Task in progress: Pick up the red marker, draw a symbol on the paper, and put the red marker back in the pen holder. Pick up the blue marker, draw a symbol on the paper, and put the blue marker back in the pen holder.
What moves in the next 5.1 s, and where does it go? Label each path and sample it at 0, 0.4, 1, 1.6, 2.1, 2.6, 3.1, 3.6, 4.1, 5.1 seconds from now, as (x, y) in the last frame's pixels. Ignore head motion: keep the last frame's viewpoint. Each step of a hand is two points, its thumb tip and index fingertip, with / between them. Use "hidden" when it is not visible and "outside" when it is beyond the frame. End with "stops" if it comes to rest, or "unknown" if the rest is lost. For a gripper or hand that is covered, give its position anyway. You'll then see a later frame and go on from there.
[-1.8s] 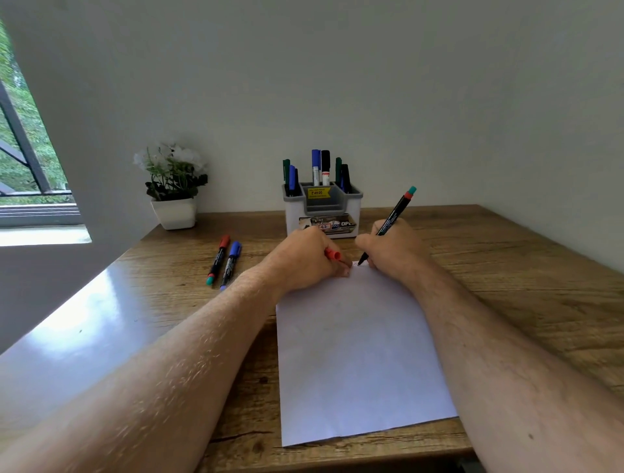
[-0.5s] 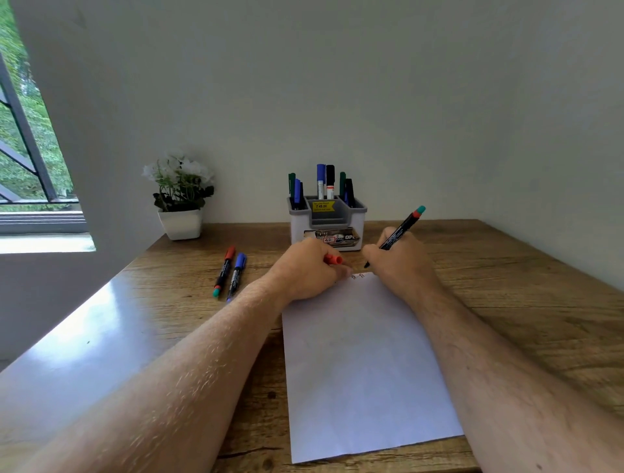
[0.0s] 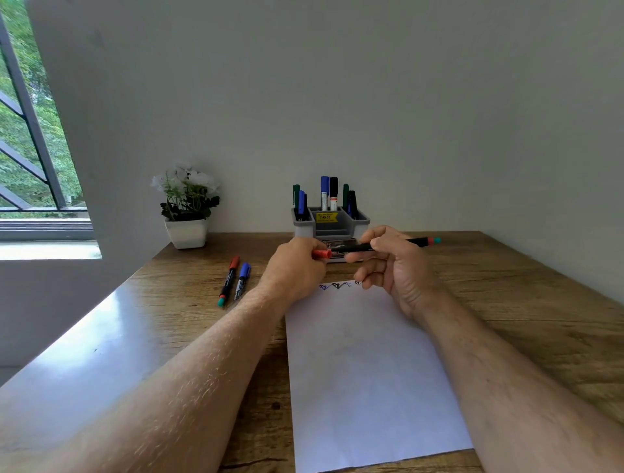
black marker with red cap: (386, 244) (382, 244) (367, 242) (338, 243) (335, 242) (333, 240) (306, 211) (357, 180) (356, 188) (352, 205)
black marker with blue cap: (241, 284) (241, 284) (241, 284) (241, 284) (241, 284) (241, 284) (241, 284) (241, 284) (241, 284) (254, 283)
left hand: (322, 258)/(327, 247) (321, 254)/(324, 253) (333, 243)/(332, 240) (303, 216)/(314, 214) (299, 222)/(294, 216) (324, 233)/(303, 216) (303, 201)/(276, 183) (354, 171)/(346, 146) (346, 202)/(352, 172) (256, 275)/(243, 260)
right hand: (370, 242)/(360, 242) (367, 239)/(365, 243) (350, 247)/(366, 235) (343, 250)/(346, 243) (343, 245)/(342, 246) (345, 239)/(343, 252) (364, 251)/(359, 248) (365, 253)/(355, 249) (363, 252)/(355, 244) (358, 253)/(354, 249)

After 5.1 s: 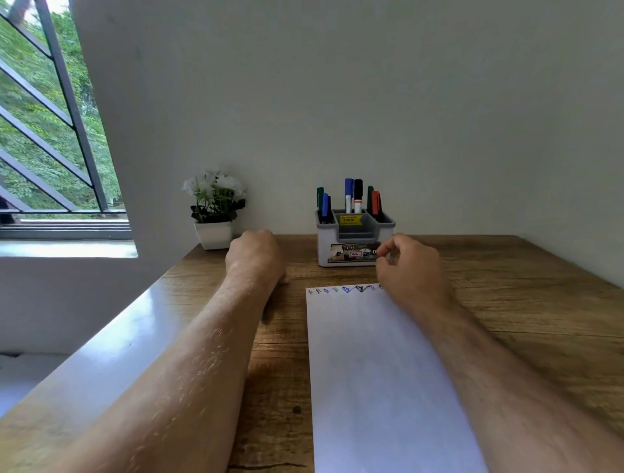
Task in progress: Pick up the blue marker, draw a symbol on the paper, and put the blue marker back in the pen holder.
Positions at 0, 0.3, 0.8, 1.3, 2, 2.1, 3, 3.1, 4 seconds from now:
black marker with blue cap: (278, 283) (282, 285) (362, 266) (373, 245) (392, 246) (397, 240) (460, 251) (456, 253) (434, 260)
left hand: (279, 276)/(266, 262) (292, 259)/(279, 256) (359, 231)/(346, 216) (355, 217)/(357, 227) (322, 212)/(319, 212) (319, 212)/(317, 209) (377, 257)/(373, 255) (389, 272)/(384, 270) (381, 288)/(396, 290)
right hand: (382, 257)/(378, 252) (379, 257)/(376, 253) (358, 237)/(357, 249) (365, 237)/(361, 244) (373, 236)/(378, 258) (383, 232)/(378, 248) (434, 236)/(420, 246) (423, 247)/(412, 253) (400, 271)/(411, 277)

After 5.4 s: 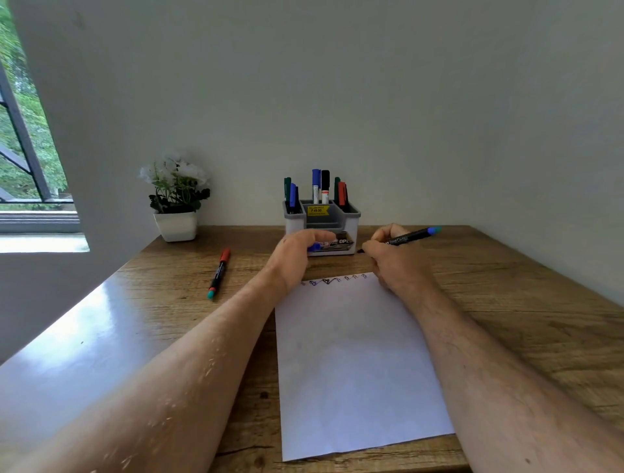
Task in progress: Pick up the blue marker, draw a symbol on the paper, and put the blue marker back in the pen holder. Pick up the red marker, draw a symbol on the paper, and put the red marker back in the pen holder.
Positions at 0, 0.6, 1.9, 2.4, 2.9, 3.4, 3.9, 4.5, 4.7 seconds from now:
black marker with blue cap: (400, 240) (365, 236) (327, 238) (326, 236) (322, 202) (301, 172) (297, 192) stops
left hand: (321, 236)/(333, 236) (295, 231)/(313, 223) (291, 213)/(281, 216) (289, 217)/(284, 218) (292, 195)/(267, 183) (300, 171)/(292, 147) (286, 190)/(281, 172) (244, 247)/(247, 241) (243, 254)/(243, 247)
right hand: (363, 246)/(368, 245) (364, 231)/(360, 237) (336, 244)/(338, 237) (336, 237)/(334, 244) (344, 228)/(345, 216) (340, 235)/(340, 225) (337, 238)/(338, 232) (341, 239)/(344, 226) (342, 240)/(346, 220)

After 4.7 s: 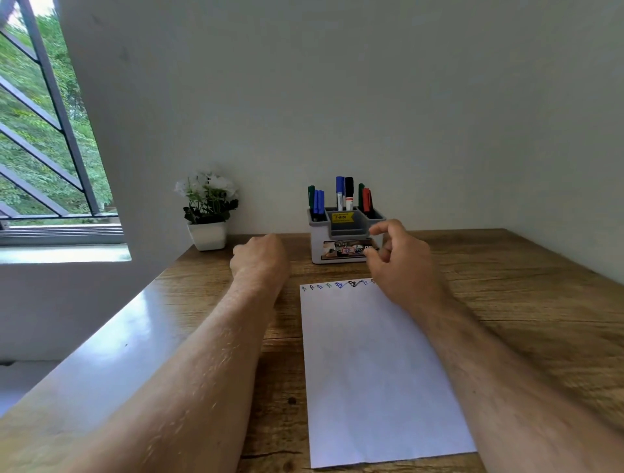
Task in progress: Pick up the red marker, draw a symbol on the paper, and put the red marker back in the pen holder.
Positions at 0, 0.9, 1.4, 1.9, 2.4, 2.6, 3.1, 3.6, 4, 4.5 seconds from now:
black marker with red cap: hidden (353, 225) (376, 231) (379, 241) (375, 238) (394, 237) (422, 213) (445, 252) stops
left hand: (269, 262)/(270, 255) (351, 222)/(348, 175) (355, 210)/(358, 197) (357, 211)/(359, 214) (350, 210)/(349, 213) (336, 206)/(330, 208) (385, 261)/(383, 249) (394, 285)/(391, 275) (397, 288)/(399, 282) (397, 287)/(399, 281)
right hand: (367, 247)/(370, 227) (355, 233)/(356, 251) (374, 242)/(359, 231) (362, 231)/(365, 253) (358, 230)/(384, 262) (377, 225)/(389, 248) (427, 223)/(421, 201) (413, 240)/(412, 251) (413, 262)/(412, 265) (412, 260)/(419, 266)

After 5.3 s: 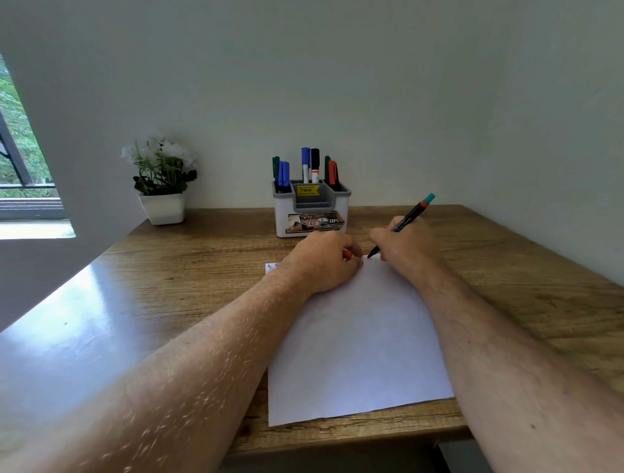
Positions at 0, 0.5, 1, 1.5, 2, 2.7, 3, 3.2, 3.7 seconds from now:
black marker with red cap: (402, 225) (408, 224) (400, 213) (373, 221) (350, 208) (334, 201) (323, 167) (324, 147) (334, 168)
left hand: (360, 258)/(362, 253) (354, 260)/(363, 253) (321, 242)/(335, 222) (330, 244)/(348, 223) (317, 199)/(310, 196) (314, 192)/(301, 175) (314, 150)/(301, 120) (322, 128)/(310, 96) (341, 173)/(334, 144)
right hand: (376, 233)/(383, 239) (383, 231)/(391, 235) (369, 212)/(373, 214) (359, 215)/(361, 218) (366, 207)/(355, 206) (350, 200)/(342, 217) (359, 195)/(363, 200) (354, 199)/(359, 205) (353, 198)/(358, 210)

